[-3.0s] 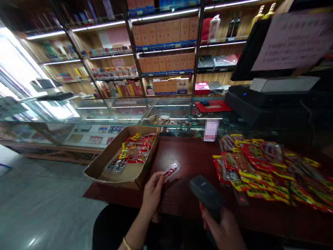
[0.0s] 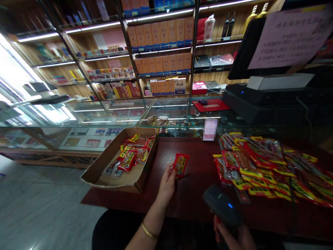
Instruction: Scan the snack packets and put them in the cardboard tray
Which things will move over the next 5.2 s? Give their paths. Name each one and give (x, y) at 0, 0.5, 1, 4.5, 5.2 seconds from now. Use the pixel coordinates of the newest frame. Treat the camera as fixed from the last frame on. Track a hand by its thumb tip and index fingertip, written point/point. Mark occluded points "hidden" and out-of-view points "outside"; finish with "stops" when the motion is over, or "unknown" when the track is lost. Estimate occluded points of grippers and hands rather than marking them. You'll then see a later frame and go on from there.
black handheld barcode scanner: (222, 206) (213, 203) (205, 199) (216, 189) (211, 207)
left hand: (177, 168)/(177, 163) (171, 166)/(170, 162) (171, 166)/(170, 162) unknown

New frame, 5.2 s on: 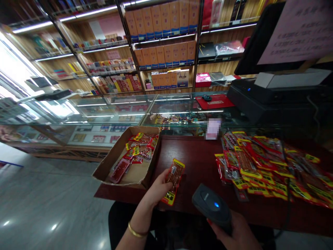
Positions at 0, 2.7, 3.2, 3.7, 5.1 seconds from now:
black handheld barcode scanner: (211, 206) hidden (259, 218) (220, 184) (219, 191)
long yellow-ended snack packet: (173, 182) (256, 163) hidden hidden hidden
left hand: (174, 188)/(178, 173) (267, 178)/(256, 155) (236, 167)/(230, 152) unknown

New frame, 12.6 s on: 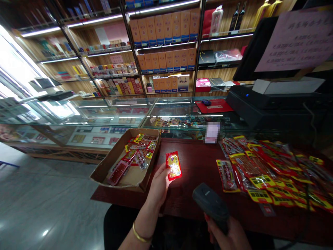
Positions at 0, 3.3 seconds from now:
red snack packet with yellow label: (173, 165) (227, 176)
left hand: (172, 169)/(171, 165) (167, 181)/(174, 177)

